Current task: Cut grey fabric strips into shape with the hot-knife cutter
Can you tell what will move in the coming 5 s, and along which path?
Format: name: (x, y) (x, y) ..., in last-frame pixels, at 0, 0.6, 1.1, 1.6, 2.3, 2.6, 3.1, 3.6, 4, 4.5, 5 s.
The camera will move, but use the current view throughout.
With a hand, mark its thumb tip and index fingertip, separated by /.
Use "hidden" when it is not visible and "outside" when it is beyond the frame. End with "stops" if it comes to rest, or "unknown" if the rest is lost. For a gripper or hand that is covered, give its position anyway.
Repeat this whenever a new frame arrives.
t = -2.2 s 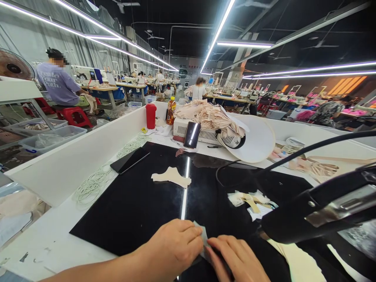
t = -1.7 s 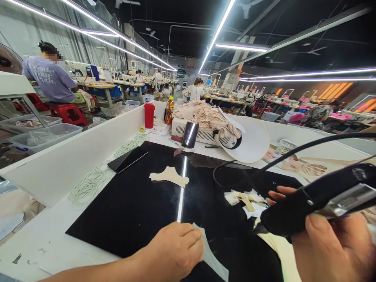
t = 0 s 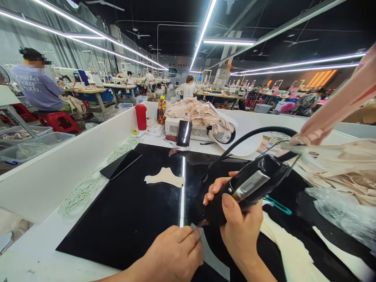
black hot-knife cutter: (248, 186) (249, 185) (246, 183) (352, 246) (344, 253) (349, 246) (256, 210) (228, 198) (223, 198) (225, 209) (259, 205)
grey fabric piece: (209, 253) (209, 253) (209, 253) (213, 258) (211, 253) (211, 257) (194, 249) (190, 248) (185, 247) (185, 252) (197, 257)
left hand: (206, 255)/(201, 246) (206, 254)/(201, 246) (207, 253)/(204, 246) (209, 264)/(207, 253) (206, 258)/(206, 248) (204, 260)/(208, 252) (170, 237)/(173, 233) (173, 254)/(172, 241) (163, 231)/(169, 232) (163, 230)/(170, 233) (159, 253)/(178, 261)
right hand: (221, 189)/(230, 178) (221, 187)/(231, 178) (219, 185)/(229, 175) (301, 247)/(296, 213) (298, 256)/(292, 220) (303, 255)/(293, 220) (213, 217)/(229, 200) (189, 204)/(204, 190) (186, 202)/(200, 188) (186, 211)/(198, 195) (216, 203)/(232, 189)

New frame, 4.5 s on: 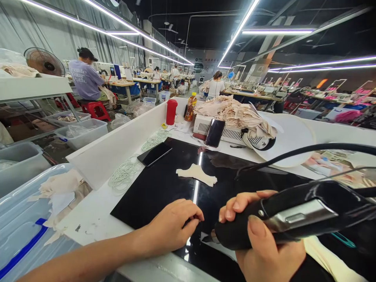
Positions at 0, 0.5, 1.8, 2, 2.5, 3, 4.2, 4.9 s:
black hot-knife cutter: (291, 216) (348, 224) (341, 234) (340, 236) (338, 238) outside (345, 226) (366, 251)
grey fabric piece: (220, 247) (232, 256) (230, 258) (229, 259) (226, 258) (221, 233) (222, 239) (222, 242)
left hand: (196, 221)/(203, 225) (191, 240)/(210, 253) outside/(240, 244) outside/(241, 246) outside/(236, 247) (205, 203)/(208, 210) (229, 278)/(235, 235) (230, 281)/(236, 235)
right hand: (246, 209)/(257, 195) (290, 208)/(307, 198) (281, 221)/(294, 208) (280, 224)/(290, 211) (280, 227)/(288, 209) (315, 218)/(333, 210) (285, 211)/(304, 204) (294, 231)/(307, 217)

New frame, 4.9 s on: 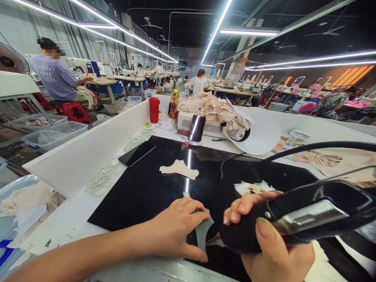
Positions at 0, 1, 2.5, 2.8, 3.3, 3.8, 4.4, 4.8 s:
black hot-knife cutter: (300, 217) (331, 209) (303, 208) (306, 220) (305, 231) (328, 225) (335, 218) (327, 213)
grey fabric piece: (203, 231) (212, 231) (211, 232) (211, 231) (209, 233) (215, 233) stops
left hand: (210, 265)/(215, 222) (204, 234)/(209, 239) (204, 252)/(214, 242) (205, 260)/(216, 245) (203, 269)/(215, 243) (209, 276)/(216, 244) (211, 277)/(223, 244) (211, 276)/(223, 244)
right hand: (252, 210)/(262, 196) (277, 198)/(301, 192) (257, 202)/(273, 193) (258, 215)/(271, 201) (257, 227)/(267, 206) (279, 211)/(296, 200) (280, 205)/(298, 198) (277, 199)/(294, 194)

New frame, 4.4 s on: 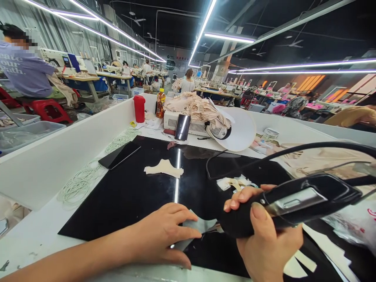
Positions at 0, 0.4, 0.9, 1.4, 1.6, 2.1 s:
black hot-knife cutter: (289, 204) (284, 200) (299, 201) (295, 199) (293, 198) (293, 180)
left hand: (193, 273)/(205, 238) (193, 272)/(205, 239) (194, 272)/(206, 240) (189, 240)/(199, 223) (186, 225)/(193, 210) (184, 219)/(185, 220)
right hand: (248, 196)/(263, 189) (247, 192)/(260, 185) (257, 191)/(277, 187) (257, 190)/(278, 186) (256, 189)/(275, 186) (280, 199)/(330, 196)

